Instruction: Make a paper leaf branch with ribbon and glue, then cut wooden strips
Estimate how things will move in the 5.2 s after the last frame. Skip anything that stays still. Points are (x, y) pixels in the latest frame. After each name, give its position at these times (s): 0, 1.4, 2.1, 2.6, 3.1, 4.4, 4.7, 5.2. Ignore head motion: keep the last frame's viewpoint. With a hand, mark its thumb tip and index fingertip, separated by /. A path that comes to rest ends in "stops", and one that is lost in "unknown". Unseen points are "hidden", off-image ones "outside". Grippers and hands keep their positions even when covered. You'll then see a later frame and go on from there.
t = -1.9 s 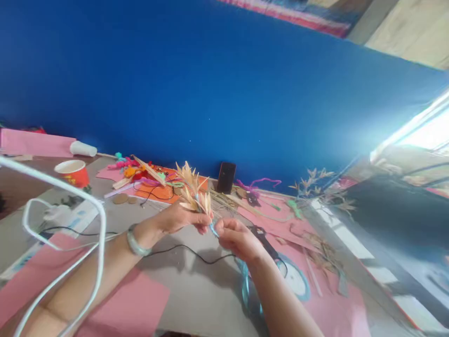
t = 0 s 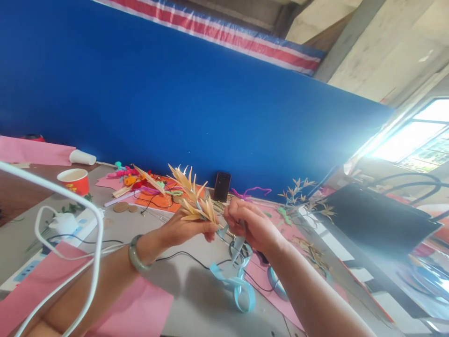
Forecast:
tan paper leaf branch: (194, 198) (182, 199) (184, 198) (176, 200) (183, 194) (190, 188) (192, 188) (198, 189)
light blue ribbon strip: (238, 276) (236, 281) (240, 277) (211, 282) (207, 281) (231, 282) stops
left hand: (220, 226)/(213, 237) (212, 211)/(209, 223) (212, 216)/(210, 226) (198, 220)/(207, 208) (210, 210)/(208, 215) (211, 214)/(206, 225) (214, 217)/(210, 225) (212, 223)/(209, 226)
right hand: (229, 211)/(237, 218) (226, 224)/(233, 233) (221, 207)/(230, 210) (207, 217)/(208, 226) (202, 219)/(202, 228) (220, 222)/(216, 227) (219, 227)/(217, 233) (213, 237)/(213, 226)

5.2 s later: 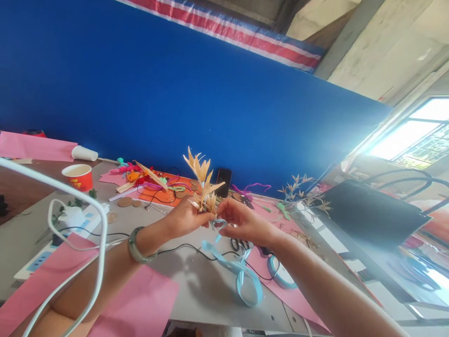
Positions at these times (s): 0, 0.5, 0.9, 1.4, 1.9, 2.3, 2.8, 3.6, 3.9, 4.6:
tan paper leaf branch: (203, 183) (202, 183) (201, 181) (202, 181) (200, 180) (200, 180) (201, 180) (200, 179) (197, 178) (224, 156)
left hand: (216, 215)/(214, 218) (213, 215)/(209, 221) (211, 212)/(206, 218) (212, 212)/(209, 217) (210, 209)/(204, 216) (211, 207)/(204, 215) (209, 208)/(204, 213) (208, 204)/(204, 209) (208, 203)/(202, 211) (211, 196)/(209, 196)
right hand: (218, 228)/(218, 218) (227, 220)/(228, 223) (230, 221)/(230, 220) (220, 219)/(220, 219) (227, 220)/(223, 217) (232, 219)/(222, 211) (224, 214)/(211, 212) (208, 214)/(212, 215) (206, 211)/(210, 215) (211, 200)/(216, 207)

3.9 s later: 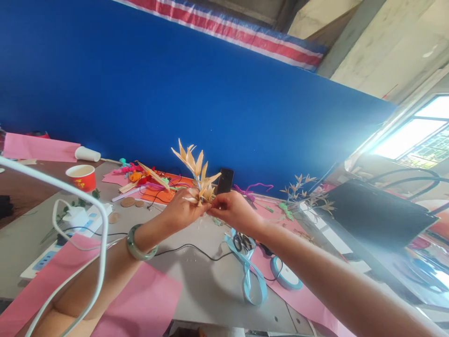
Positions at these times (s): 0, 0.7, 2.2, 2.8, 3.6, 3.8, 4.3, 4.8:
tan paper leaf branch: (200, 178) (227, 156) (243, 151) (233, 143) (232, 140) (230, 139) (239, 144) (237, 142)
light blue ribbon strip: (245, 264) (246, 265) (233, 267) (230, 271) (230, 273) (227, 269) (226, 273) (229, 267)
left hand: (211, 203)/(205, 211) (215, 196)/(212, 196) (217, 197)/(213, 204) (210, 187)/(208, 198) (210, 188)/(209, 193) (210, 187)/(209, 193) (212, 189)/(210, 196) (213, 192)/(211, 197)
right hand: (209, 211)/(213, 215) (214, 200)/(220, 207) (225, 196)/(225, 199) (218, 190)/(222, 192) (216, 187)/(220, 190) (216, 184)/(219, 188) (216, 190)/(221, 188) (220, 195)/(226, 194)

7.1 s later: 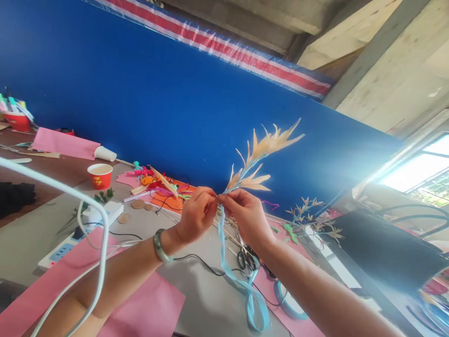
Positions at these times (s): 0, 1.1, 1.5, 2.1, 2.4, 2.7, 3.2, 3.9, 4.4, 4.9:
tan paper leaf branch: (254, 159) (264, 179) (254, 181) (254, 180) (250, 177) (248, 172) (242, 178) (238, 182) (224, 177) (212, 174)
light blue ribbon strip: (232, 276) (235, 277) (234, 277) (232, 276) (233, 276) (234, 276) (234, 275) (238, 280) (238, 280) (241, 278)
left hand: (217, 201)/(217, 205) (229, 206)/(223, 212) (224, 207)/(220, 212) (226, 203)/(221, 210) (227, 205)/(222, 208) (229, 207)/(222, 210) (230, 208)/(234, 211) (229, 214)/(232, 221) (226, 214)/(222, 216) (221, 206)/(215, 209)
right hand: (220, 195)/(226, 201) (228, 202)/(231, 208) (223, 201)/(226, 206) (226, 202)/(230, 209) (228, 201)/(231, 207) (229, 203)/(232, 208) (227, 215)/(226, 217) (226, 222)/(225, 226) (223, 219)/(226, 221) (221, 212)/(222, 218)

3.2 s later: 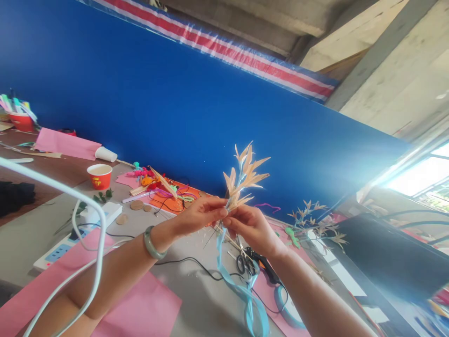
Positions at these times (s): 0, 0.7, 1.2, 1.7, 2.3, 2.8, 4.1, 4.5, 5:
tan paper leaf branch: (241, 181) (237, 185) (223, 180) (211, 176) (218, 184) (224, 177) (227, 183) (225, 184) (236, 189)
light blue ribbon strip: (230, 281) (235, 286) (235, 286) (239, 284) (241, 285) (245, 283) stops
left hand: (228, 211)/(232, 214) (226, 217)/(230, 224) (224, 218)/(220, 219) (219, 208)/(213, 211) (216, 219)/(219, 222) (223, 214)/(217, 215) (225, 216)/(217, 219) (228, 216)/(217, 218) (226, 223)/(228, 224)
right hand: (225, 219)/(224, 221) (224, 226)/(223, 229) (221, 222)/(224, 225) (220, 214)/(220, 221) (217, 227)/(219, 231) (220, 217)/(225, 225) (221, 220)/(224, 228) (220, 221)/(224, 229) (222, 225)/(221, 232)

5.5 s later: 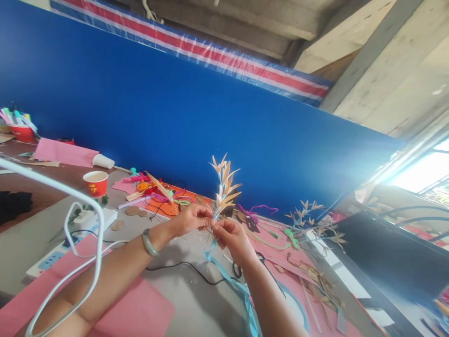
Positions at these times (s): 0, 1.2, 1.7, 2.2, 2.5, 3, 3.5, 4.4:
tan paper leaf branch: (224, 189) (231, 191) (216, 184) (208, 183) (219, 184) (222, 189) (218, 183) (215, 178)
light blue ribbon strip: (235, 284) (236, 286) (234, 286) (223, 270) (237, 288) (235, 286) (243, 288) (238, 298)
right hand: (213, 224)/(216, 233) (216, 222)/(218, 232) (214, 224)/(216, 231) (215, 222)/(214, 227) (215, 223)/(216, 231) (211, 224)/(214, 232) (215, 231)/(214, 233) (221, 231)/(224, 230)

